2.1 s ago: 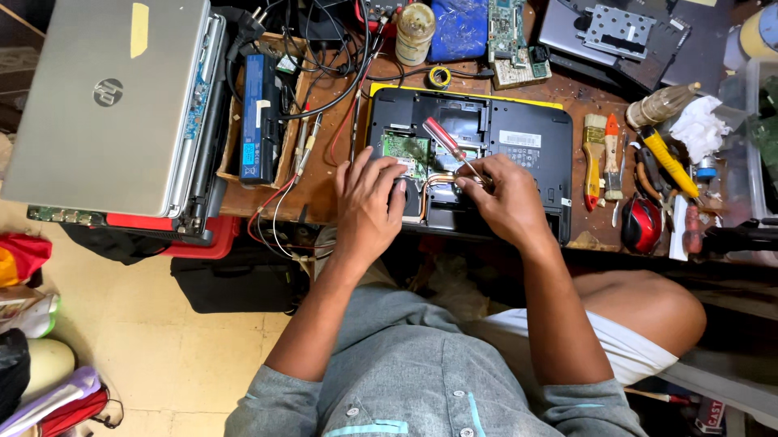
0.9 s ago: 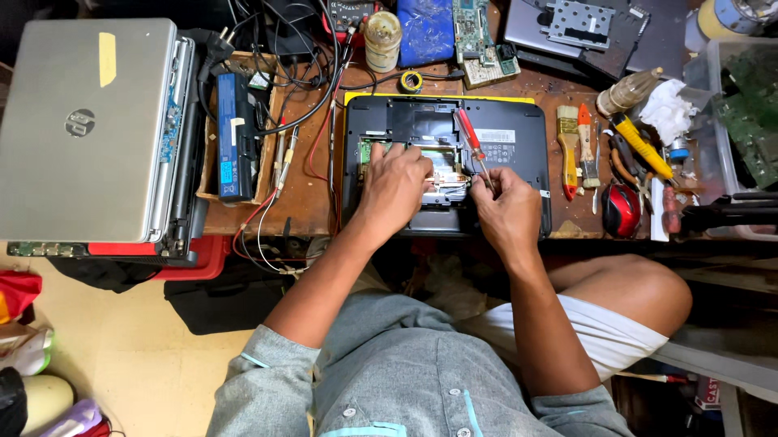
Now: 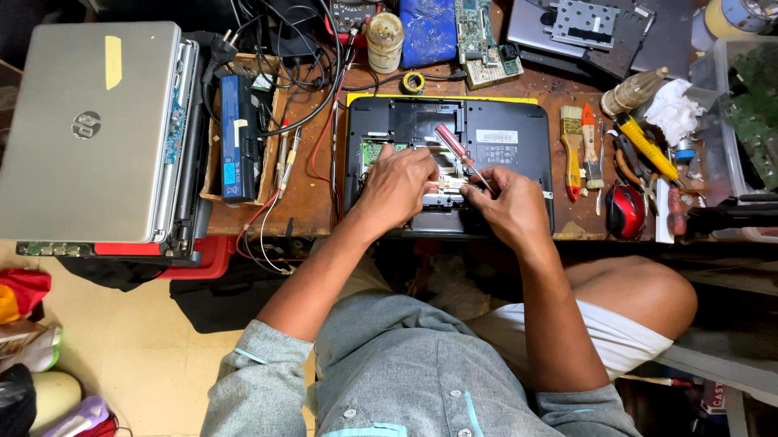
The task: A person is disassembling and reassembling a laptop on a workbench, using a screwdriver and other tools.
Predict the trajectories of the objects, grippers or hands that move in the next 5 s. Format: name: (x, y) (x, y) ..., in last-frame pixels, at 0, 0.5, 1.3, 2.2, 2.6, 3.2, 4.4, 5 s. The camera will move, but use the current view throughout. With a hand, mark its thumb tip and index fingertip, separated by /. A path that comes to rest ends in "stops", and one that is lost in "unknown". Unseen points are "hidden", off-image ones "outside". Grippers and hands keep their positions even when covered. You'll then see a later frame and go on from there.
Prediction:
red-handled screwdriver: (463, 157) (459, 149) (491, 136) (567, 146) (567, 144) (640, 73) (567, 107) (570, 119)
cooling fan and heatsink assembly: (440, 183) (439, 175) (460, 159) (448, 139) (456, 126) (560, 14) outside outside
left hand: (431, 184)/(431, 184) (426, 169)/(431, 170) (445, 152)/(455, 153) (469, 179)/(482, 174) (385, 155)/(387, 142) (499, 139)/(506, 127) (360, 155)/(373, 140) (347, 163)/(359, 138)
right hand: (468, 192)/(473, 181) (461, 180)/(470, 170) (482, 167)/(495, 149) (526, 165)/(518, 154) (532, 157)/(525, 146) (602, 71)/(598, 62) (561, 117)/(542, 111) (573, 123)/(553, 114)

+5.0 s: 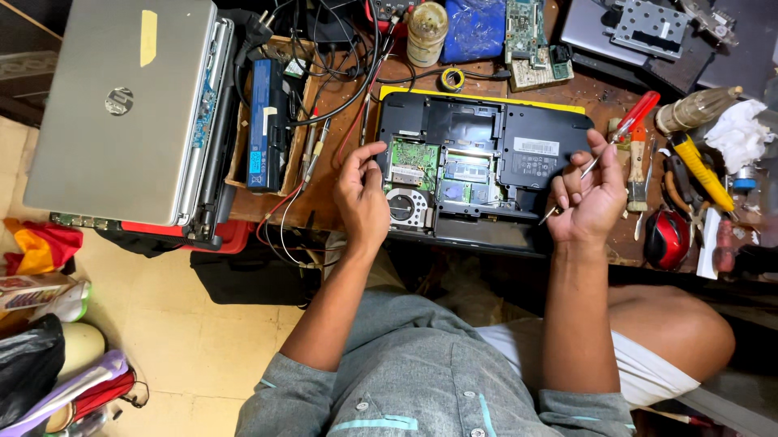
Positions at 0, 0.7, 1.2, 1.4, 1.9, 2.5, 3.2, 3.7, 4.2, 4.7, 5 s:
black laptop with white keyboard: (480, 172) (480, 172) (480, 172) (480, 172) (480, 172) (480, 172) (477, 175) (481, 177) (496, 175) (494, 179) (494, 181)
red-handled screwdriver: (610, 143) (614, 142) (542, 162) (503, 194) (454, 194) (407, 144) (617, 132) (609, 176) (649, 195) (651, 192) (653, 188)
left hand: (372, 169)/(386, 145) (370, 167)/(384, 146) (368, 168)/(384, 151) (375, 166)/(389, 146) (369, 172)/(377, 150) (364, 180)/(370, 151) (389, 164)/(371, 139) (395, 151)/(374, 134) (399, 154)/(377, 130) (399, 160)/(375, 135) (398, 163)/(373, 136)
right hand: (613, 148)/(592, 135) (615, 152)/(594, 137) (529, 191)/(508, 162) (537, 181)/(486, 164) (492, 189)/(431, 215) (429, 129)/(394, 165) (601, 129)/(585, 138) (592, 161)/(593, 194) (624, 169)/(624, 174) stops

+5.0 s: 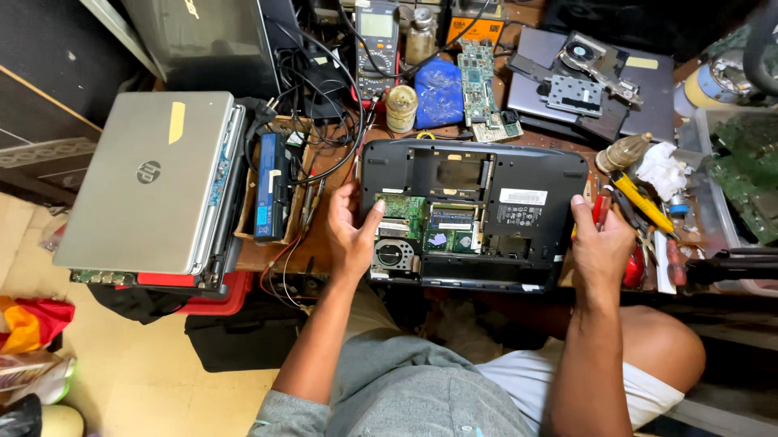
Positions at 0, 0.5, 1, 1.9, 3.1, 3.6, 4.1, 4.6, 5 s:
red-handled screwdriver: (601, 212) (599, 214) (596, 213) (591, 207) (568, 204) (587, 203) (567, 189) (555, 198) (555, 198)
left hand: (386, 205)/(364, 184) (379, 208)/(359, 187) (379, 207)/(360, 187) (377, 204)/(363, 180) (389, 203)/(364, 184) (367, 189)/(373, 178) (439, 209)/(447, 201) (436, 214)/(441, 210) (442, 213)/(449, 208)
right hand: (573, 197)/(573, 206) (580, 200)/(578, 220) (579, 199)/(585, 226) (574, 198)/(570, 212) (551, 196)/(544, 204) (573, 199)/(570, 203) (555, 190)/(573, 173) (599, 214)/(603, 207) (611, 214)/(610, 217)

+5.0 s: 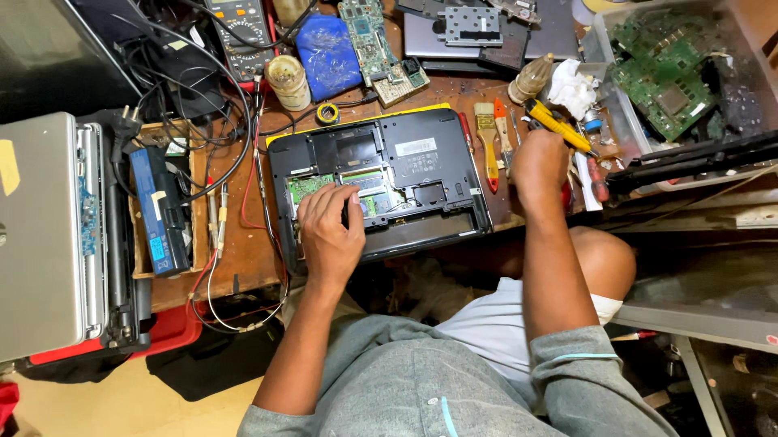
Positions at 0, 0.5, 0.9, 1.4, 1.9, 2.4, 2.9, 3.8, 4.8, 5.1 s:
metal tweezers: hidden (515, 125) (375, 163) (356, 169) (351, 164) (344, 166) (346, 161) (356, 182) (362, 183) (364, 181)
left hand: (353, 197)/(359, 189) (441, 203)/(449, 195) (385, 168)/(373, 148) (349, 182)/(350, 178) (334, 164)/(332, 161) (324, 167)/(322, 171) (324, 162)/(319, 168) (342, 186)/(338, 191) (356, 182)/(346, 188) (355, 183)/(349, 188)
right hand: (531, 146)/(531, 149) (521, 141)/(534, 139) (405, 163)/(400, 160) (370, 158)/(364, 164) (449, 115)/(441, 118) (461, 118)/(448, 125) (463, 117)/(449, 125) (463, 116)/(449, 124) (466, 116)/(461, 112) (461, 132)/(467, 120)

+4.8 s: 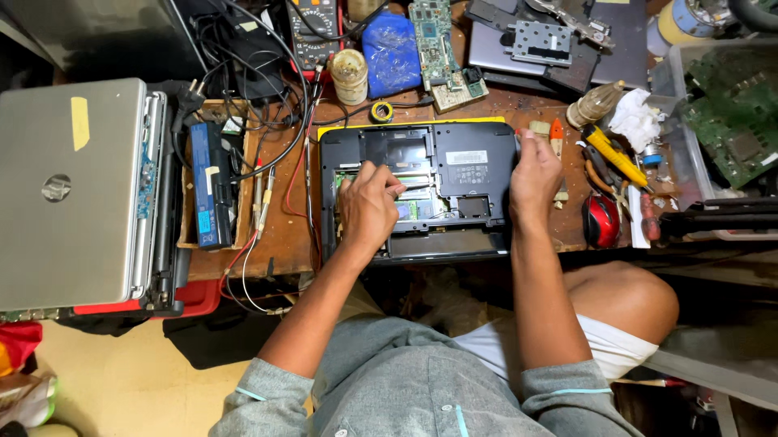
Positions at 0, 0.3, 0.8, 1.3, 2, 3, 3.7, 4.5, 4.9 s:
metal tweezers: (411, 187) (415, 186) (412, 188) (405, 181) (486, 157) (596, 156) (555, 163) stops
silver optical drive: hidden (524, 153) (535, 163) (582, 155) (544, 9) (550, 48) stops
left hand: (405, 185)/(394, 190) (405, 186)/(397, 190) (400, 189)/(393, 192) (385, 178)/(378, 183) (459, 178)/(465, 176) (380, 192)/(386, 174) (325, 196)/(325, 180) (334, 198)/(319, 177) (326, 197)/(315, 173)
right hand: (526, 135)/(521, 130) (517, 150)/(524, 138) (551, 157)/(546, 169) (632, 148)/(625, 158) (570, 18)/(574, 13) (586, 175)/(573, 178) (516, 183)/(523, 175) (518, 179)/(523, 190) (521, 184)/(531, 192)

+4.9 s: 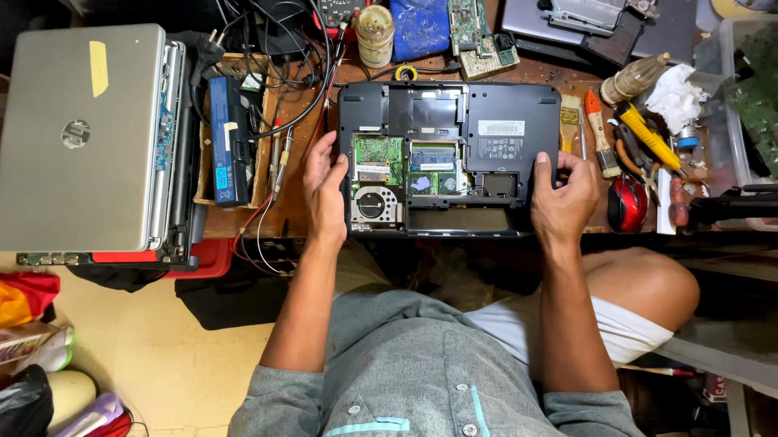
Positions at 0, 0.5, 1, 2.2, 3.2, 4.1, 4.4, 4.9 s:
black laptop with white keyboard: (446, 158) (451, 137) (451, 125) (467, 150) (473, 160) (467, 157) (466, 158) (447, 144)
left hand: (343, 158)/(333, 134) (320, 146)/(310, 107) (306, 126)/(316, 98) (335, 132)/(333, 132) (303, 136)/(315, 111) (310, 135)/(333, 120) (314, 112)/(332, 102) outside/(316, 26)
right hand: (544, 156)/(554, 166) (567, 140)/(576, 147) (572, 131)/(577, 129) (469, 111)/(496, 86) (646, 125)/(628, 144) (609, 172)/(596, 165) (594, 205)/(580, 189) (537, 210)/(531, 216)

